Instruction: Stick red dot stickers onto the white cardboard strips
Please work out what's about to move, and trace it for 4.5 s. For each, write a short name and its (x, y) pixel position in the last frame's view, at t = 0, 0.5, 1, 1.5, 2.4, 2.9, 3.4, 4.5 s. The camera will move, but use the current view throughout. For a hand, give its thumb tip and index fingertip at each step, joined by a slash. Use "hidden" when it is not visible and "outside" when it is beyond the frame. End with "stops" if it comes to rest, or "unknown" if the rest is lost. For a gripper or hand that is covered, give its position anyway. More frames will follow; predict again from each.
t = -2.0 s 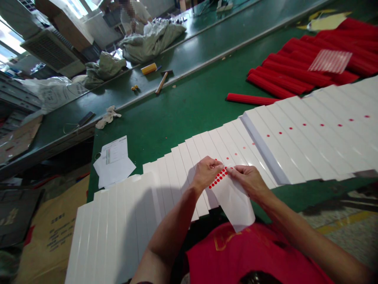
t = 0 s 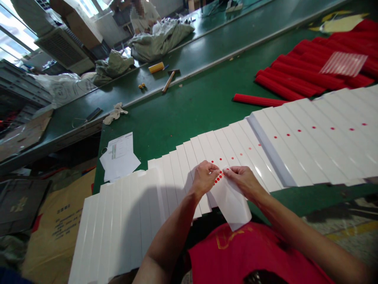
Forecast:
red dot sticker sheet: (232, 199) (226, 199) (225, 201) (225, 208) (221, 221) (213, 221) (206, 225) (201, 229)
red dot sticker: (220, 172) (196, 169) (195, 169) stops
red dot sticker: hidden hidden hidden (210, 181) (185, 175) stops
red dot sticker: hidden hidden hidden hidden hidden hidden (189, 202) (176, 184)
left hand: (217, 171)/(219, 172) (194, 169)/(195, 171) (193, 171)/(193, 171) (209, 181)/(210, 181) (184, 176)/(185, 177) (192, 190)/(193, 192) (189, 200)/(191, 199) (165, 189)/(162, 187)
right hand: (223, 170)/(229, 180) (220, 171)/(225, 180) (218, 172)/(223, 180) (213, 178)/(221, 187) (210, 190)/(215, 197) (202, 192)/(208, 200) (195, 196)/(199, 203) (190, 200)/(196, 207)

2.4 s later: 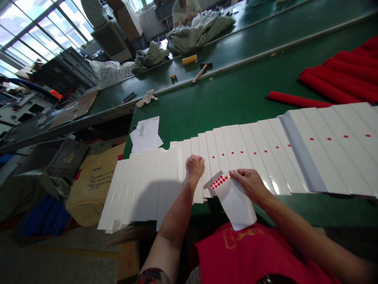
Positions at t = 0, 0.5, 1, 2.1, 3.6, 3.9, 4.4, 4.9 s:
red dot sticker sheet: (234, 200) (226, 200) (218, 202) (214, 203) (305, 195) (319, 193) (313, 191) (306, 189)
bunch of white cardboard strips: hidden hidden hidden hidden (225, 167) (231, 164) (238, 163) (235, 157)
red dot sticker: hidden hidden (206, 179) (195, 164) hidden hidden hidden hidden
left hand: (202, 160)/(203, 162) (209, 171)/(210, 174) (206, 179)/(206, 179) (184, 166)/(182, 164) (200, 170)/(188, 165) (213, 165)/(199, 159) (204, 167)/(197, 160) (196, 169)/(197, 168)
right hand: (229, 172)/(232, 181) (221, 172)/(224, 181) (212, 175)/(215, 183) (207, 177)/(212, 185) (296, 164)/(293, 167) (319, 161)/(309, 159) unknown

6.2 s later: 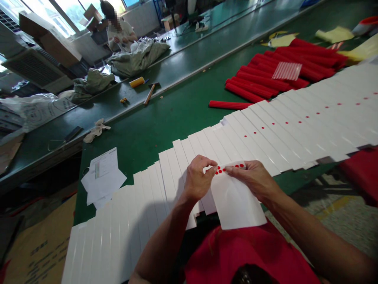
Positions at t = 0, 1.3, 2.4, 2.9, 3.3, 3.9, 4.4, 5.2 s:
red dot sticker sheet: (236, 197) (284, 203) (265, 190) (264, 189) (259, 189) (256, 188) (257, 189) (250, 188)
red dot sticker: hidden hidden hidden hidden (239, 166) (223, 155) (222, 152) (221, 152)
left hand: (215, 167)/(217, 166) (242, 151)/(240, 146) (230, 155)/(231, 156) (231, 153)/(230, 153) (234, 164)/(234, 166) (219, 155)/(221, 157) (218, 152)/(217, 152) (219, 162)/(221, 164)
right hand: (225, 169)/(225, 172) (275, 174)/(274, 180) (257, 166)/(260, 171) (257, 165)/(259, 170) (254, 166)/(256, 170) (250, 165)/(253, 170) (251, 165)/(254, 170) (244, 166)/(246, 171)

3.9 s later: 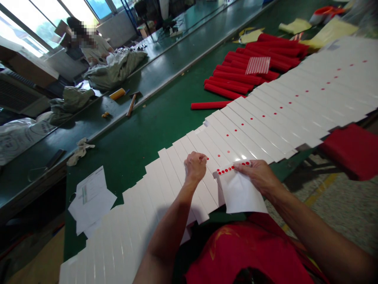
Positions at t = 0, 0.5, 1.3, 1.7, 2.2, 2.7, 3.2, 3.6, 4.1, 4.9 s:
red dot sticker sheet: (241, 189) (241, 190) (235, 190) (235, 191) (230, 195) (220, 200) (220, 203) (222, 203) (225, 206) (218, 203)
red dot sticker: hidden hidden (208, 167) (197, 163) stops
left hand: (204, 158)/(206, 160) (203, 156)/(203, 156) (205, 166)/(206, 168) (194, 162)/(196, 165) (209, 174)/(202, 163) (204, 180)/(202, 169) (205, 177)/(205, 172) (205, 176)/(208, 174) (209, 176)/(210, 173) (207, 175)/(208, 180)
right hand: (233, 166)/(236, 170) (234, 166)/(237, 170) (227, 168)/(231, 172) (226, 168)/(231, 173) (219, 171)/(223, 176) (214, 172)/(218, 176) (211, 173)/(213, 174) (210, 174)/(212, 175) (211, 174)/(211, 169) (208, 170)/(212, 171)

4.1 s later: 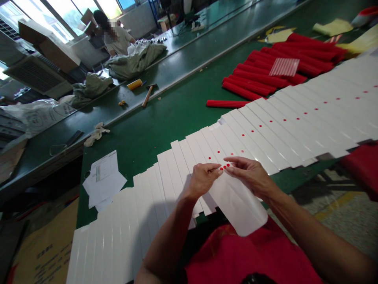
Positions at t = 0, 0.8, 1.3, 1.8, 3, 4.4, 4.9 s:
red dot sticker sheet: (237, 200) (230, 196) (229, 197) (230, 201) (230, 200) (228, 201) (226, 201)
red dot sticker: hidden hidden hidden (219, 168) (201, 161) stops
left hand: (223, 171)/(224, 168) (221, 169)/(221, 174) (219, 168)/(220, 170) (214, 167)/(219, 169) (198, 161)/(199, 162) (205, 167)/(206, 169) (209, 171)/(210, 171)
right hand: (227, 168)/(225, 164) (224, 164)/(226, 166) (222, 166)/(226, 169) (217, 168)/(227, 178) (220, 168)/(221, 176) (218, 169)/(219, 177) (216, 170)/(217, 177)

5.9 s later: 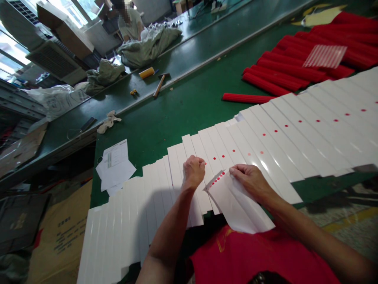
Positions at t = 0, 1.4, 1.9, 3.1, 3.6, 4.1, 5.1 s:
red dot sticker sheet: (238, 204) (234, 203) (235, 205) (231, 207) (231, 207) (231, 208) (224, 209)
red dot sticker: hidden hidden hidden hidden (216, 177) (215, 178) (187, 174)
left hand: (203, 163)/(204, 165) (192, 167)/(193, 169) (196, 169)/(196, 169) (215, 186)/(215, 177) (215, 179)/(217, 178) (213, 179)/(215, 180) (184, 174)/(185, 175)
right hand: (230, 170)/(230, 178) (225, 171)/(227, 179) (226, 171)/(228, 180) (218, 176)/(222, 179) (218, 176)/(222, 181) (216, 176)/(219, 181) (212, 178)/(216, 183)

